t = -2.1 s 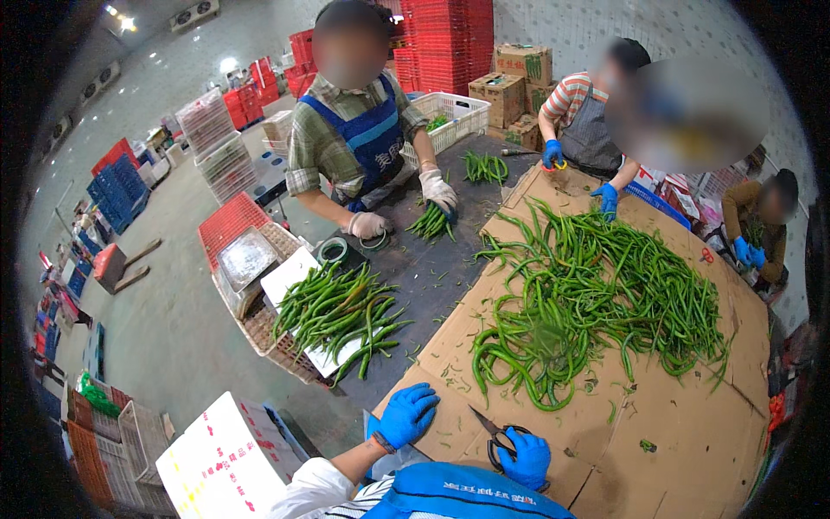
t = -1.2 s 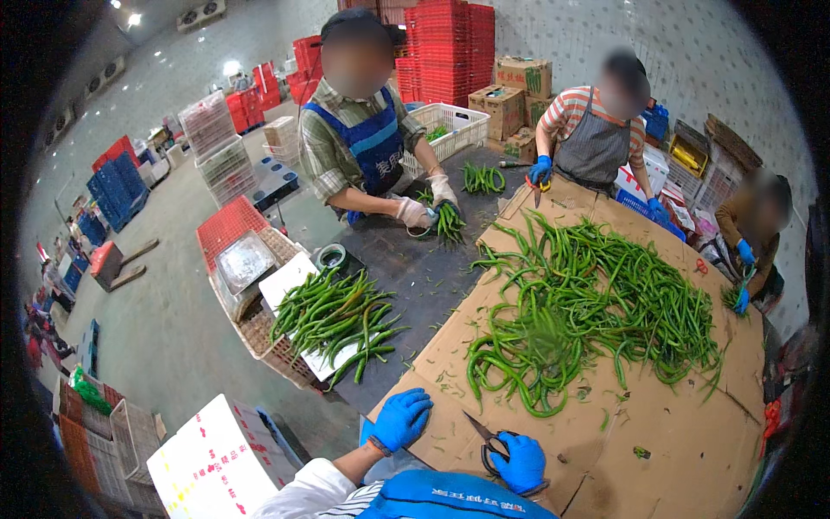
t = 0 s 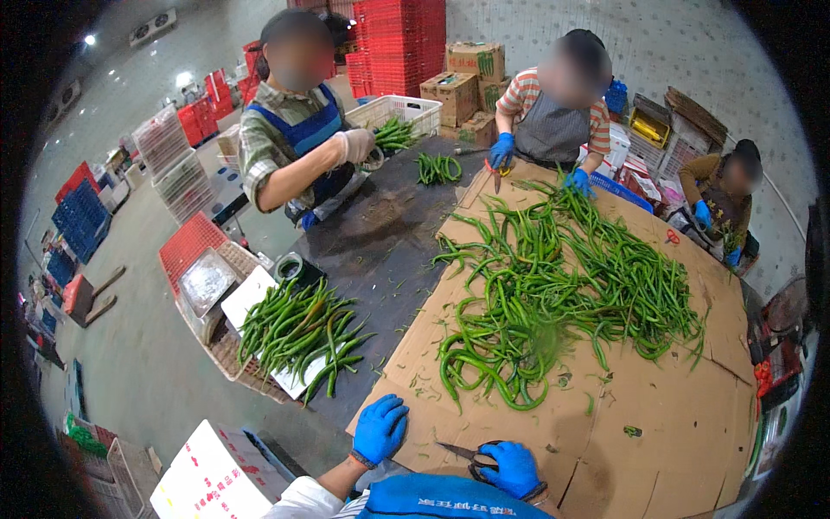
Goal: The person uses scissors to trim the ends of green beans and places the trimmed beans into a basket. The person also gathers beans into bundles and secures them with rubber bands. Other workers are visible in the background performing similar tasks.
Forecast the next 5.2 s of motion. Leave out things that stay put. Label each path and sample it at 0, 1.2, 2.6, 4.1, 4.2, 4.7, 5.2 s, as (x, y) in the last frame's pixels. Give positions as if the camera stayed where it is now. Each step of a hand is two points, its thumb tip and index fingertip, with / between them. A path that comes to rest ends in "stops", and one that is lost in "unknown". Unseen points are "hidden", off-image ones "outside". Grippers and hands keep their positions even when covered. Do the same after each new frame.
bunch of long green peppers: hidden hidden hidden hidden hidden (477, 359) (507, 396)
left hand: (405, 420)/(405, 410) (399, 406)/(400, 398) (474, 294)/(470, 282) (536, 292)/(536, 279) (521, 305)/(523, 292) (477, 376)/(474, 371) (514, 388)/(526, 395)
right hand: (480, 469)/(481, 451) (479, 466)/(480, 450) (590, 339)/(580, 337) (646, 347)/(644, 344) (649, 354)/(649, 350) (546, 352)/(552, 347) (520, 376)/(511, 359)

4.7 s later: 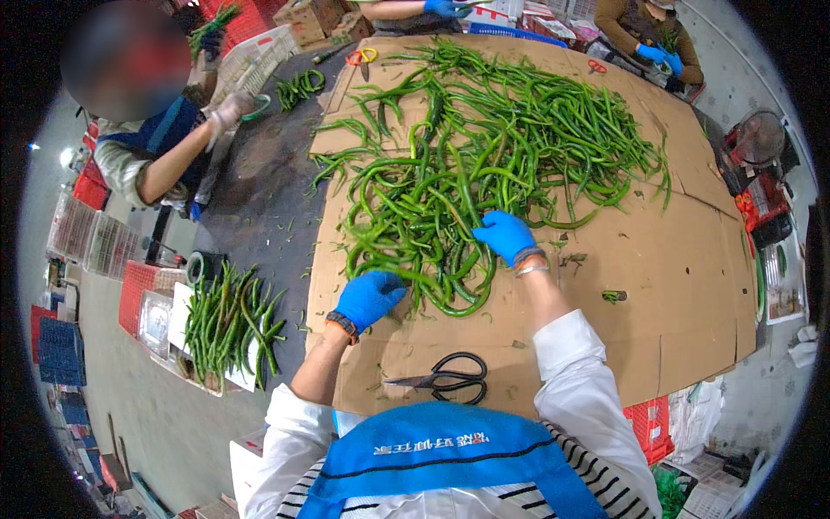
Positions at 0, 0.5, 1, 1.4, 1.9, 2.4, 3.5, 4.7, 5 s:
bunch of long green peppers: (396, 271) (428, 313) (324, 308) (330, 337) (362, 338) (366, 349) (367, 340) (389, 320) (320, 313)
dark green pepper: hidden hidden hidden hidden (492, 40) (210, 321) hidden hidden hidden
left hand: (402, 291)/(399, 284) (428, 305)/(453, 303) (341, 328)/(349, 316) (341, 353)/(348, 345) (363, 359)/(368, 348) (370, 354)/(368, 342) (369, 356)/(368, 345) (392, 334)/(406, 316) (327, 312)/(344, 291)
right hand: (476, 232)/(483, 223) (437, 281)/(415, 267) (474, 215)/(484, 214) (493, 139)/(505, 145) (482, 64)/(493, 60) (232, 311)/(212, 312) (372, 132)/(377, 132) (401, 325)/(389, 305) (445, 250)/(445, 248)

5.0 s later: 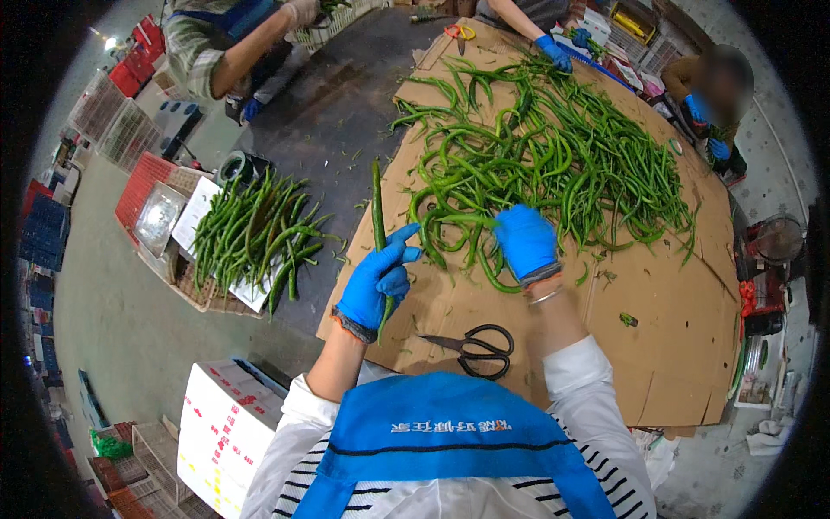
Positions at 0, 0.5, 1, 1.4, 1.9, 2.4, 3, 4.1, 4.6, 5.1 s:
bunch of long green peppers: (381, 243) (447, 255) (382, 247) (351, 236) (342, 250) (363, 243) (430, 198) (382, 241) (457, 217) (450, 213)
left hand: (392, 244)/(411, 229) (461, 246)/(491, 244) (384, 231)/(404, 222) (353, 237)/(375, 216) (350, 245)/(366, 237) (370, 250)/(393, 245) (445, 182)/(467, 179) (392, 243)/(402, 235) (466, 216)/(485, 210) (477, 223)/(479, 207)
right hand: (506, 227)/(506, 226) (492, 237)/(470, 218) (500, 217)/(489, 200) (439, 220)/(425, 211) (535, 205)/(523, 195) (489, 165)/(493, 163) (486, 145)/(488, 160) (506, 164)/(500, 157) (563, 180)/(562, 156) (497, 232)/(512, 188)

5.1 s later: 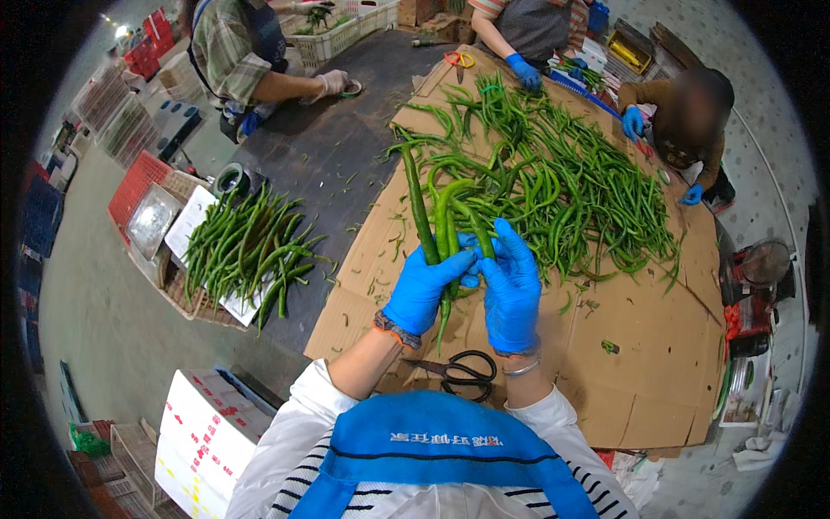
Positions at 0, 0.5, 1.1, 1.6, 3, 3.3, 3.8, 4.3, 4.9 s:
bunch of long green peppers: (441, 244) (438, 247) (435, 245) (450, 262) (461, 260) (469, 266) (444, 260) (443, 256) (462, 264)
left hand: (466, 254)/(469, 238) (458, 261)/(463, 245) (448, 257)/(457, 243) (455, 258)/(477, 258) (466, 260)/(488, 265) (465, 257)/(491, 263) (454, 280)/(465, 267) (454, 272)/(466, 266) (465, 262)/(482, 264)
right hand: (485, 263)/(501, 222) (456, 288)/(468, 251) (545, 235)/(558, 233) (608, 234)/(599, 225) (595, 204)/(583, 192) (506, 243)/(489, 232) (565, 196)/(564, 199) (584, 211)/(581, 218) (479, 281)/(455, 254)

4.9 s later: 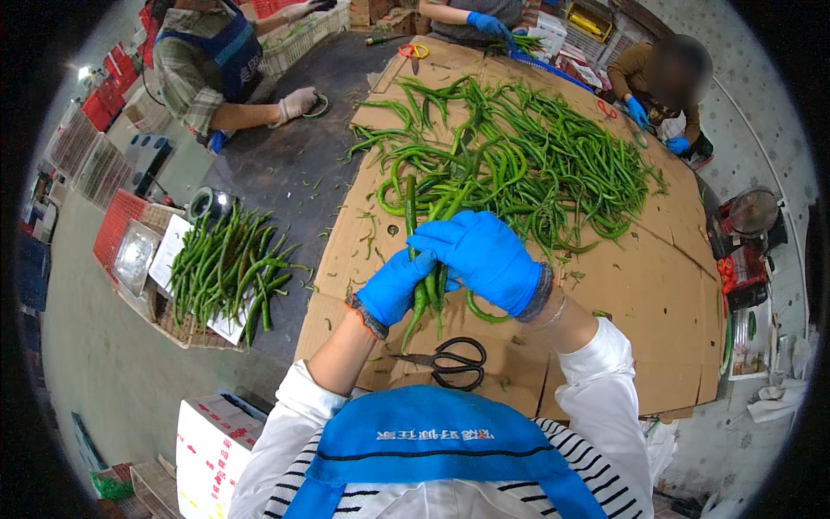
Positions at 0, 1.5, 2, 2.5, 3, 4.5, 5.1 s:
bunch of long green peppers: (428, 253) (410, 249) (389, 244) (395, 245) (424, 260) (418, 241) (400, 260)
left hand: (430, 250)/(450, 249) (407, 259)/(427, 250) (398, 264)/(411, 241) (405, 265)/(417, 243) (410, 253)/(447, 255) (414, 254)/(438, 236) (397, 283)/(416, 260)
right hand: (449, 268)/(418, 243) (436, 277)/(420, 259) (509, 185)/(507, 185) (521, 182)/(517, 178) (493, 224)/(480, 216) (477, 213)/(456, 201) (463, 200)/(454, 186)

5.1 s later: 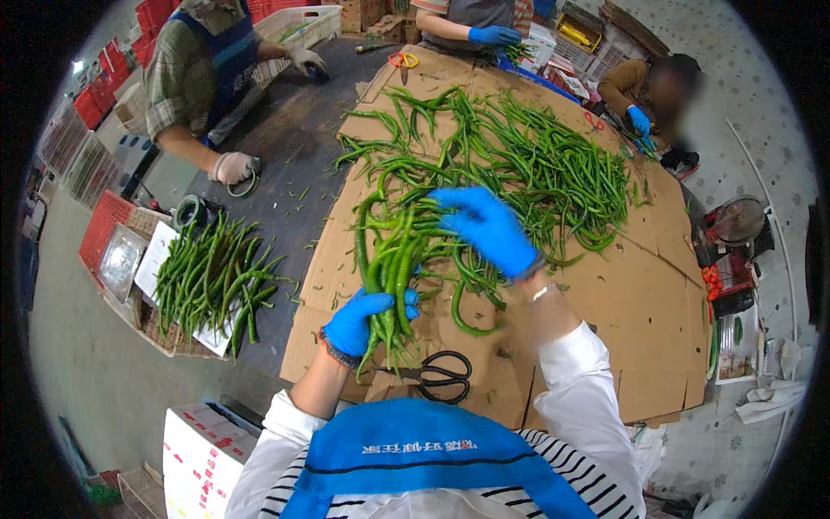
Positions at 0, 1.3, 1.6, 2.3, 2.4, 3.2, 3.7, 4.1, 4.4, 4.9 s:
bunch of long green peppers: (389, 275) (388, 243) (385, 262) (377, 247) (377, 244) (384, 254) (374, 262) (388, 263) (391, 261) (383, 261)
long light green pepper: hidden hidden hidden hidden hidden hidden (483, 187) (531, 151) (513, 168) (462, 201)
left hand: (386, 298)/(405, 275) (401, 258)/(407, 231) (390, 283)/(399, 255) (380, 265)/(390, 248) (383, 258)/(392, 243) (385, 272)/(395, 256) (374, 283)/(391, 256) (387, 287)/(405, 261) (391, 289)/(411, 259) (388, 285)/(401, 252)
right hand: (454, 216)/(445, 202) (406, 259)/(408, 213) (397, 289)/(389, 242) (492, 192)/(501, 194) (503, 178)/(504, 178) (387, 296)/(383, 248) (481, 200)/(492, 202) (530, 166)/(522, 170) (525, 190)/(499, 188) (468, 244)/(448, 234)

